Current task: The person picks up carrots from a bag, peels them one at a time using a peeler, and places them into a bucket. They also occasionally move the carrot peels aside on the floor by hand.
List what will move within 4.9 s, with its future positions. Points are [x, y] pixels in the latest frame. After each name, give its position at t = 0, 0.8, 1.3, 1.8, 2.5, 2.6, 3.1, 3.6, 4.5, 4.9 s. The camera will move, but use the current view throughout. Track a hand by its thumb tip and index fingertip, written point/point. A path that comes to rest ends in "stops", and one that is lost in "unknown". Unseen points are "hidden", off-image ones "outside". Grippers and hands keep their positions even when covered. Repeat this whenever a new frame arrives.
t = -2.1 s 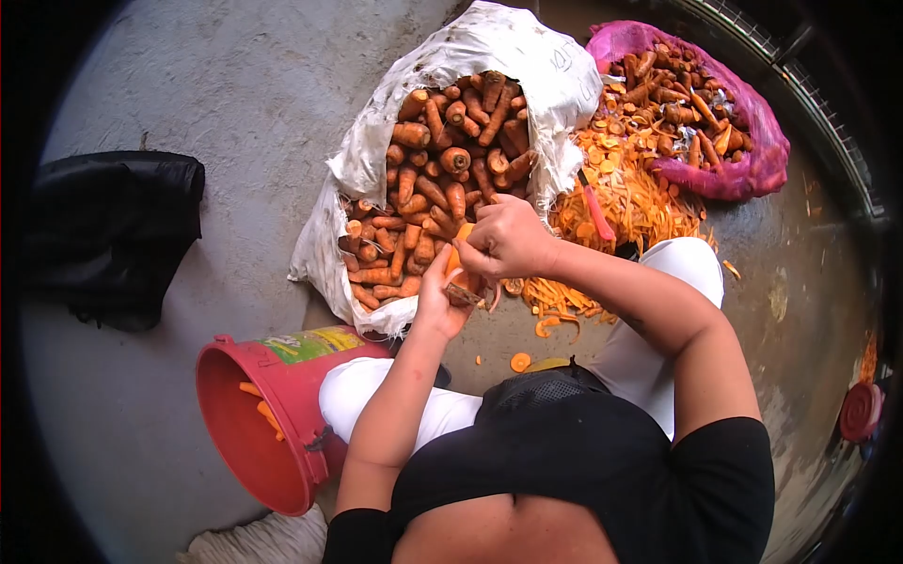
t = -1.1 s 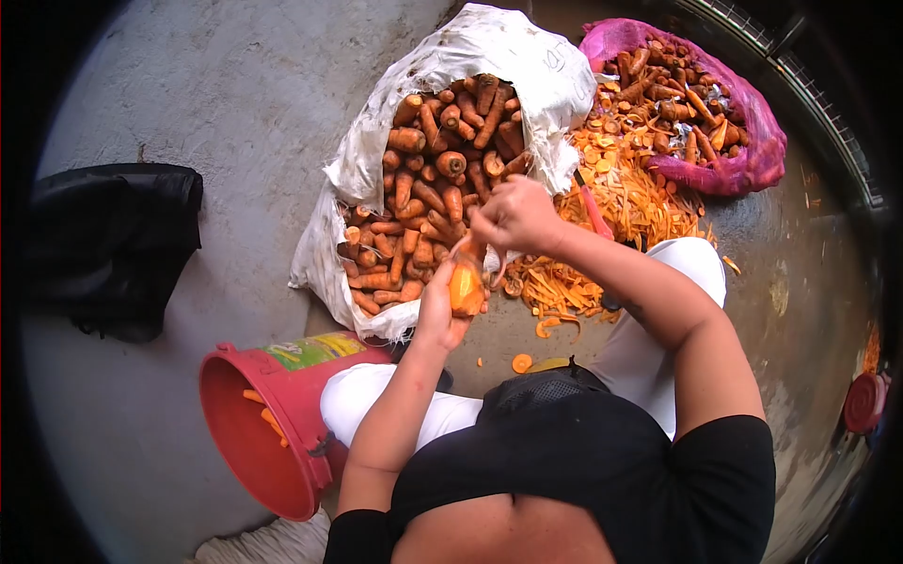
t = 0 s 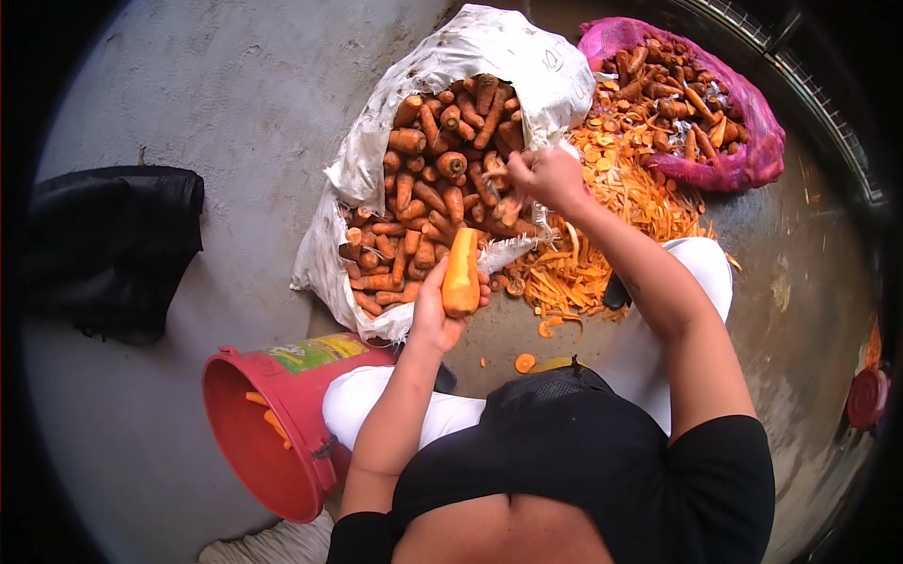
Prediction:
pale pink vegetable peeler: [498, 183] [495, 198] [479, 284] [504, 191] [518, 191] [511, 194] [478, 287] [498, 198] [500, 198] [486, 299]
left hand: [441, 256]/[472, 256] [454, 257]/[485, 260] [453, 254]/[478, 255] [447, 250]/[481, 251] [459, 257]/[499, 257] [450, 256]/[492, 256] [447, 250]/[474, 255] [452, 250]/[485, 252] [450, 253]/[486, 249] [451, 256]/[478, 253]
right hand: [512, 160]/[522, 186] [507, 164]/[524, 184] [472, 242]/[494, 250] [519, 157]/[530, 180] [525, 162]/[541, 179] [523, 162]/[534, 182] [468, 241]/[488, 249] [507, 162]/[514, 187] [510, 163]/[518, 188] [475, 257]/[501, 265]

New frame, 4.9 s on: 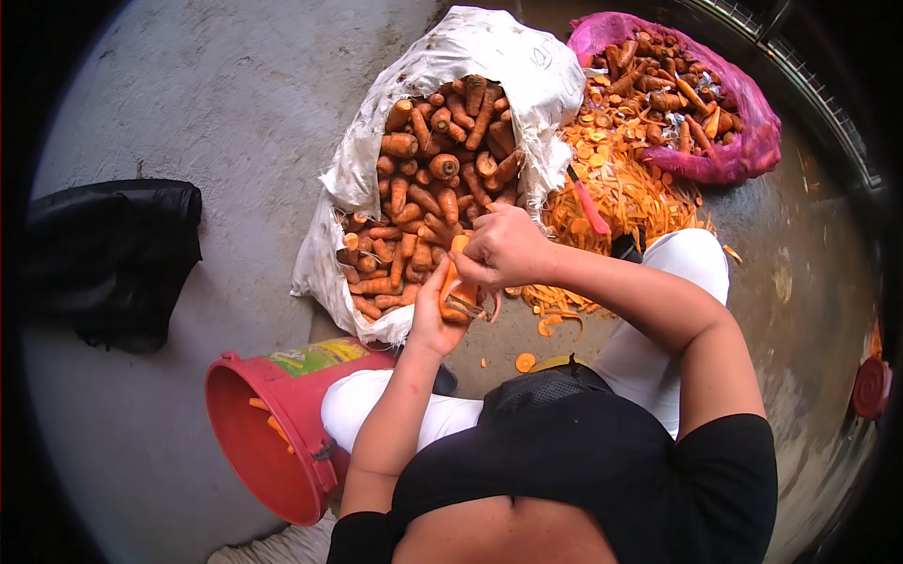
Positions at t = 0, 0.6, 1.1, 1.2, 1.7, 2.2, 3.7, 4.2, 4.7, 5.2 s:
peeled carrot: [457, 282] [455, 280] [440, 270] [435, 266] [427, 254] [448, 263] [458, 301] [455, 305] [460, 305] [453, 303]
pale pink vegetable peeler: [474, 299] [537, 198] [580, 165] [583, 175] [579, 197] [523, 238] [546, 312] [534, 310] [532, 311] [526, 313]
red-handled knife: [587, 203] [587, 203] [587, 203] [587, 203] [564, 185] [508, 277] [539, 423] [521, 409] [519, 415] [515, 399]
left hand: [440, 258]/[466, 254] [436, 256]/[481, 252] [426, 254]/[436, 251] [418, 250]/[431, 248] [403, 239]/[424, 239] [434, 257]/[441, 250] [451, 315]/[446, 295] [450, 314]/[441, 301] [459, 314]/[451, 306] [449, 315]/[444, 304]
right hand: [461, 257]/[488, 265] [530, 168]/[552, 194] [577, 169]/[586, 175] [581, 184]/[593, 188] [586, 210]/[594, 201] [507, 239]/[521, 214] [535, 324]/[526, 324] [527, 323]/[521, 327] [518, 315]/[534, 334] [515, 314]/[523, 335]

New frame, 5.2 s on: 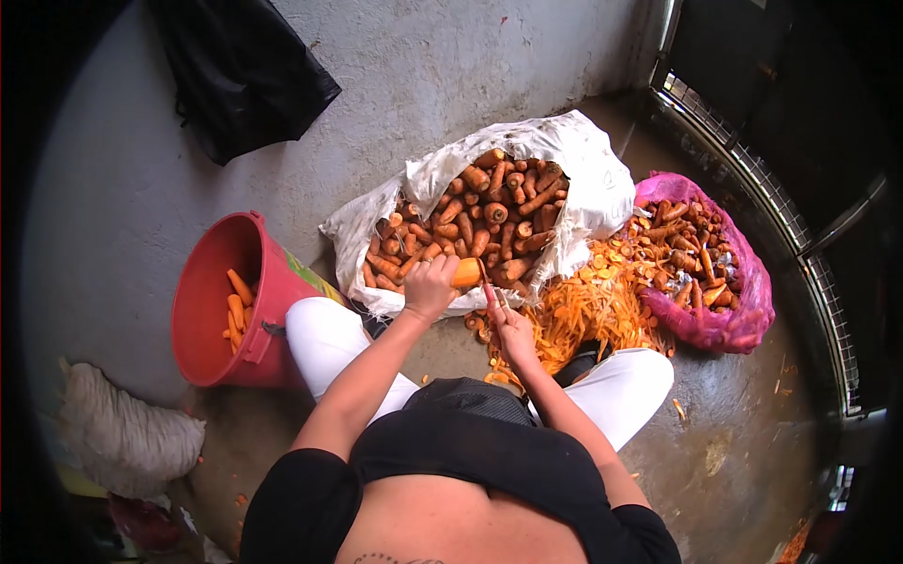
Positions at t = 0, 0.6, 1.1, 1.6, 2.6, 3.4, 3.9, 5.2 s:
peeled carrot: [457, 274] [464, 274] [440, 271] [446, 288] [451, 292] [451, 289] [452, 302] [410, 283]
pale pink vegetable peeler: [501, 307] [505, 306] [535, 300] [502, 322] [495, 323] [497, 316] [495, 324] [539, 305]
red-handled knife: [487, 286] [491, 289] [528, 284] [480, 290] [473, 293] [476, 289] [476, 302] [530, 299]
left hand: [448, 282]/[452, 269] [456, 280]/[455, 271] [436, 252]/[457, 272] [439, 254]/[461, 286] [449, 260]/[461, 290] [444, 259]/[455, 288] [449, 277]/[457, 305] [411, 258]/[426, 275]
right hand: [494, 302]/[489, 323] [495, 306]/[495, 325] [529, 293]/[523, 308] [493, 316]/[495, 309] [487, 319]/[495, 315] [487, 311]/[489, 307] [486, 320]/[486, 314] [534, 303]/[530, 307]

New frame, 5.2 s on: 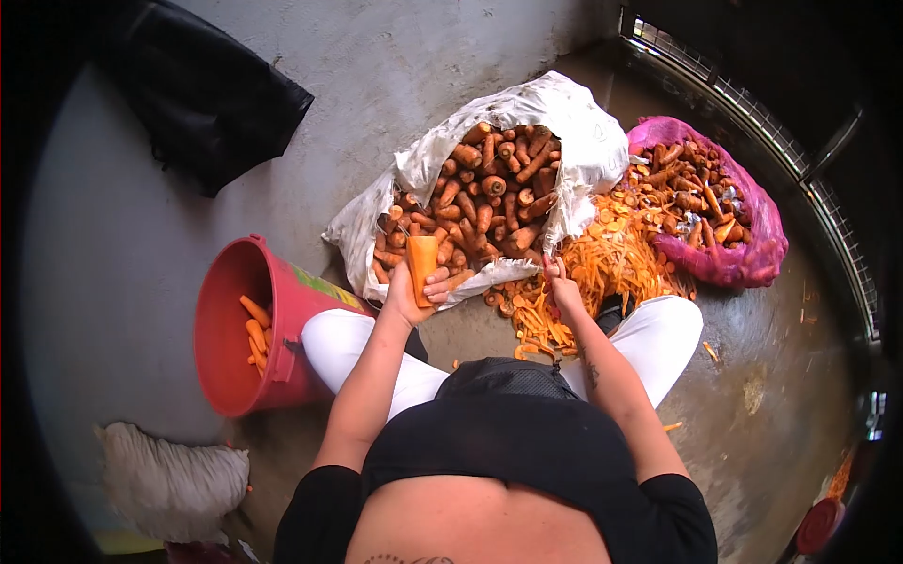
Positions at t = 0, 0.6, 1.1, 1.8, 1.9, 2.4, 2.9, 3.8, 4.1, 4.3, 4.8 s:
peeled carrot: [422, 269] [420, 283] [202, 279] hidden hidden hidden hidden hidden hidden hidden hidden
pale pink vegetable peeler: [555, 268] [551, 276] [548, 284] [552, 282] [551, 279] [537, 245] [541, 250] [535, 248] [505, 217] [471, 194] [528, 217]
red-handled knife: [545, 264] [543, 267] [541, 279] [545, 274] [545, 272] [533, 251] [538, 271] [534, 251] [496, 213] [459, 187] [525, 201]
large unpeeled carrot: hidden hidden hidden hidden hidden [493, 243] [493, 243] [492, 249] [476, 244] [416, 230] [405, 229]
left hand: [417, 245]/[436, 259] [409, 253]/[429, 258] [214, 259]/[203, 262] [387, 231]/[382, 227] [413, 263]/[404, 257] [420, 237]/[415, 231] [421, 234]/[416, 230] [420, 234]/[414, 229] [424, 248]/[416, 235] [451, 251]/[445, 204] [435, 239]/[435, 210]
right hand: [550, 267]/[546, 272] [546, 273]/[544, 290] [543, 282]/[549, 302] [545, 296]/[553, 299] [544, 289]/[554, 294] [528, 254]/[541, 252] [528, 257]/[535, 260] [526, 260]/[541, 258] [509, 233]/[521, 220] [467, 205]/[467, 186] [516, 226]/[518, 224]

